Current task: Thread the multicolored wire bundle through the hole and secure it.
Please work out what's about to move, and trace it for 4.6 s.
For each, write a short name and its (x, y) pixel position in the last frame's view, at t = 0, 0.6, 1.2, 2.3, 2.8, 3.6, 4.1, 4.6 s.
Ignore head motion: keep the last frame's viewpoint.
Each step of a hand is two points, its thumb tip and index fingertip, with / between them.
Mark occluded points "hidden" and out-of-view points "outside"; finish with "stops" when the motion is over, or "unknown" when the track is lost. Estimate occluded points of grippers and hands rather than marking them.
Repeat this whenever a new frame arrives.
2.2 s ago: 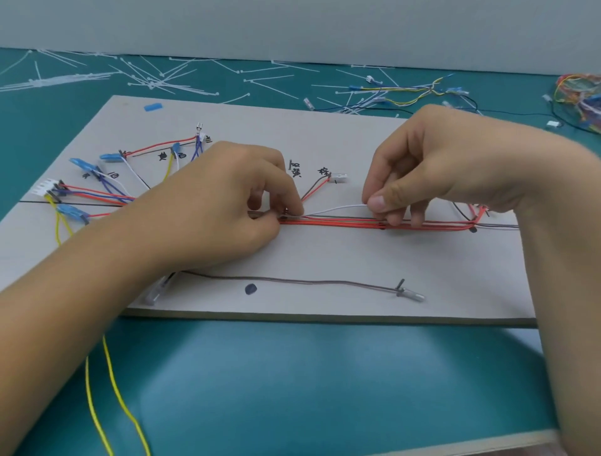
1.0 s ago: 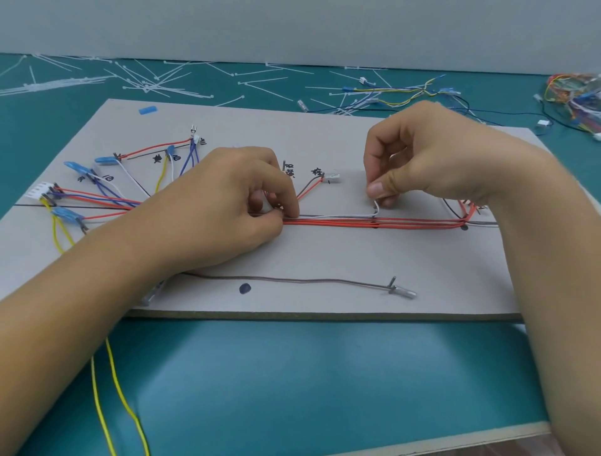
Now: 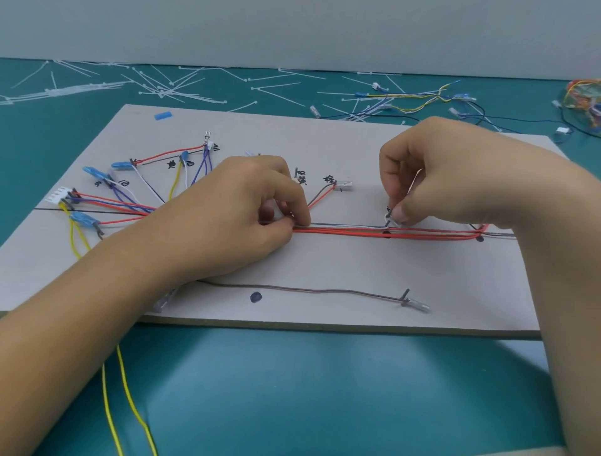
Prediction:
white wiring board with harness: (349, 227) (349, 227) (346, 221) (414, 220) stops
short yellow wire: (103, 371) (103, 371) (103, 371) (103, 371) (167, 376) (272, 223) (340, 139) (368, 220)
white wire: (315, 225) (310, 223) (276, 220) (336, 223) stops
left hand: (286, 220)/(311, 230) (285, 220)/(305, 218) (246, 218)/(244, 203) (316, 201)/(314, 200) (202, 434)/(175, 335) (251, 162)/(253, 139) (261, 246)/(252, 189) (143, 141)/(149, 126)
right hand: (403, 209)/(392, 197) (387, 181)/(370, 191) (298, 217)/(293, 218) (368, 207)/(370, 214) (358, 198)/(356, 211) (287, 213)/(254, 145) (357, 146)/(319, 119) (384, 214)/(381, 232)

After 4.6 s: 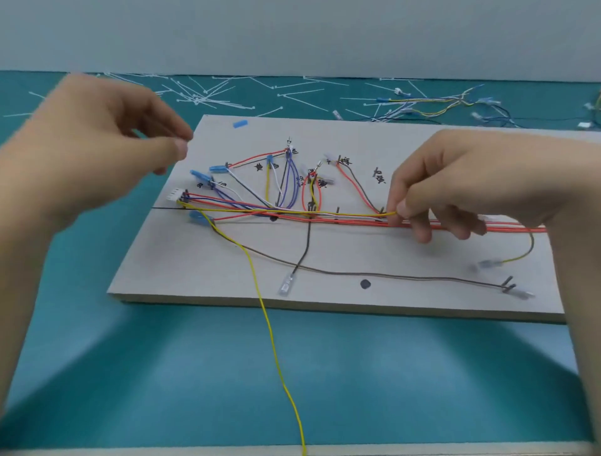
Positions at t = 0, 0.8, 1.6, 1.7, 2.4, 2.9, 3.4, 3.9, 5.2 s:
long yellow wire: (283, 381) (283, 381) (382, 271) (417, 263) (456, 246) (455, 235) (449, 211) (413, 163) (354, 194)
short yellow wire: (387, 214) (206, 335) stops
left hand: (185, 140)/(190, 127) (225, 153)/(233, 150) (180, 179)/(186, 171) (177, 193)/(184, 184) (196, 168)/(212, 154) (338, 205)/(339, 210) (335, 211)/(380, 206) (330, 213)/(379, 211) (352, 191)/(362, 185)
right hand: (402, 209)/(399, 225) (319, 347)/(315, 374) (336, 220)/(320, 228) (340, 217)/(325, 225) (386, 209)/(375, 212) (378, 220)/(397, 213) (395, 205)/(416, 195) (388, 138)/(386, 150) (384, 159)/(382, 155)

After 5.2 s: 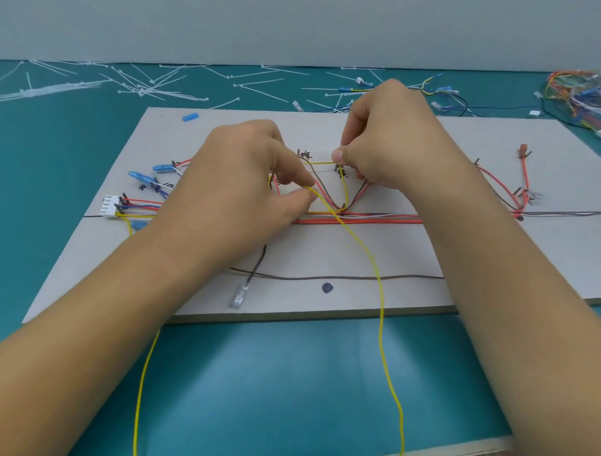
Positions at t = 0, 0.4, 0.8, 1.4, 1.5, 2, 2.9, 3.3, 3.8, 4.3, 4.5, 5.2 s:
white wiring board with harness: (394, 214) (394, 214) (394, 214) (394, 214) (394, 214) (394, 214) (392, 210) (352, 215) stops
long yellow wire: (315, 191) (333, 195) (345, 225) (356, 235) (360, 234) (356, 224) (343, 217) (299, 215) (308, 224) (314, 211) (320, 210) (320, 213)
left hand: (310, 188)/(320, 181) (328, 201)/(326, 198) (343, 231)/(341, 228) (362, 247)/(366, 243) (363, 246)/(369, 245) (338, 220)/(351, 224) (291, 204)/(296, 212) (240, 204)/(249, 205) (288, 211)/(299, 207) (293, 208)/(293, 208) stops
right hand: (345, 152)/(342, 148) (357, 151)/(345, 152) (354, 157)/(340, 156) (351, 192)/(349, 199) (343, 195)/(350, 202) (343, 206)/(346, 207) (350, 202)/(348, 192) (302, 205)/(307, 191) (312, 231)/(322, 215) (333, 212)/(323, 204) (364, 199)/(364, 199) (403, 216)/(405, 229)

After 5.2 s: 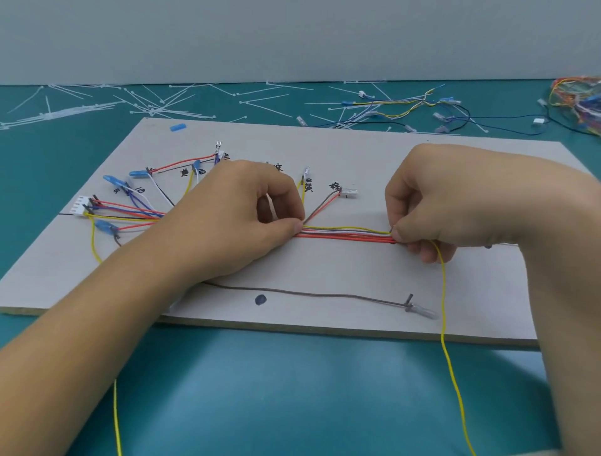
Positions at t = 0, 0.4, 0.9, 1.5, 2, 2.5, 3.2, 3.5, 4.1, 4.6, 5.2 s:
white wiring board with harness: (355, 232) (355, 232) (282, 225) (282, 225) (282, 225) (282, 225) (225, 218) (192, 216) (182, 217) stops
long yellow wire: (324, 228) (323, 223) (252, 218) (247, 221) (248, 220) (249, 222) (195, 215) (164, 212) (150, 213) stops
left hand: (297, 221)/(298, 224) (286, 219)/(288, 224) (225, 213)/(228, 211) (315, 217)/(323, 217) (315, 216)/(321, 219) (318, 213)/(319, 218) (252, 217)/(255, 219) (246, 210)/(242, 205) (304, 216)/(303, 225) stops
right hand: (407, 229)/(409, 242) (403, 223)/(398, 240) (333, 215)/(329, 226) (342, 208)/(344, 216) (395, 222)/(395, 215) (412, 230)/(407, 223) (355, 213)/(356, 219) (326, 212)/(325, 215) (355, 225)/(358, 230) (398, 202)/(400, 211) (402, 212)/(404, 218)

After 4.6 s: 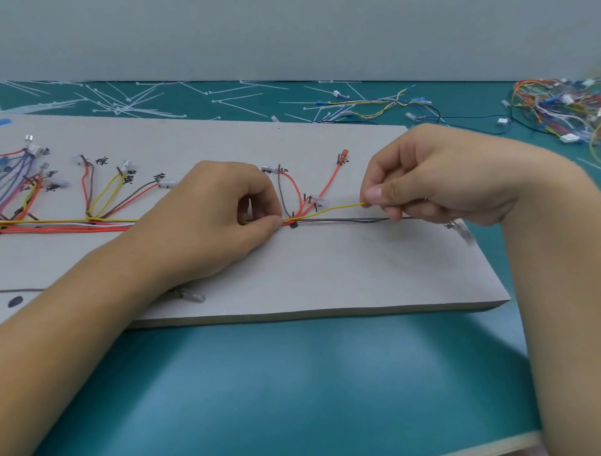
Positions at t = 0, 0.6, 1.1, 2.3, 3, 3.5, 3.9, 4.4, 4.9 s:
long yellow wire: (115, 221) (114, 221) (112, 220) (112, 220) (114, 220) (112, 221) (113, 221) (109, 220) (102, 220)
left hand: (275, 219)/(276, 223) (277, 220)/(277, 223) (277, 219)/(278, 223) (277, 218)/(279, 223) (278, 218)/(276, 222) (277, 219)/(277, 222) (276, 218)/(277, 223) (276, 219)/(278, 224) (265, 216)/(259, 210)
right hand: (372, 201)/(374, 210) (377, 211)/(378, 217) (381, 202)/(388, 210) (437, 205)/(435, 192) (444, 208)/(439, 201) (449, 208)/(442, 205) (450, 211)/(435, 210) (397, 190)/(359, 201) (301, 205)/(298, 209)

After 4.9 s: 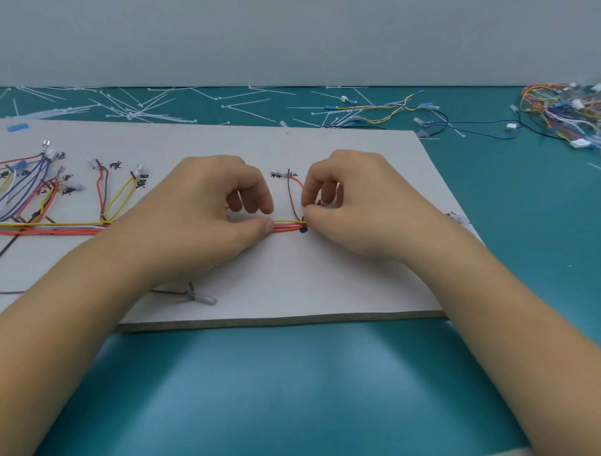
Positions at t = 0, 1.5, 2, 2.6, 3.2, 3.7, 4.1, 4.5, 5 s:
white wiring board with harness: (161, 225) (176, 224) (249, 225) (250, 225) (250, 226) (340, 229) stops
long yellow wire: (117, 223) (144, 222) (214, 224) (221, 225) (220, 222) (313, 227) (302, 229) stops
left hand: (275, 220)/(269, 215) (197, 223)/(213, 205) (275, 218)/(277, 221) (204, 224)/(204, 205) (187, 226)/(202, 209) (285, 223)/(284, 224) (194, 230)/(202, 218) (200, 240)/(197, 228) (194, 232)/(192, 232)
right hand: (311, 209)/(307, 213) (298, 211)/(307, 218) (370, 210)/(375, 218) (274, 218)/(284, 216) (285, 215)/(287, 221) (374, 217)/(361, 212) (298, 218)/(298, 216) (287, 224)/(300, 228) (297, 218)/(303, 229)

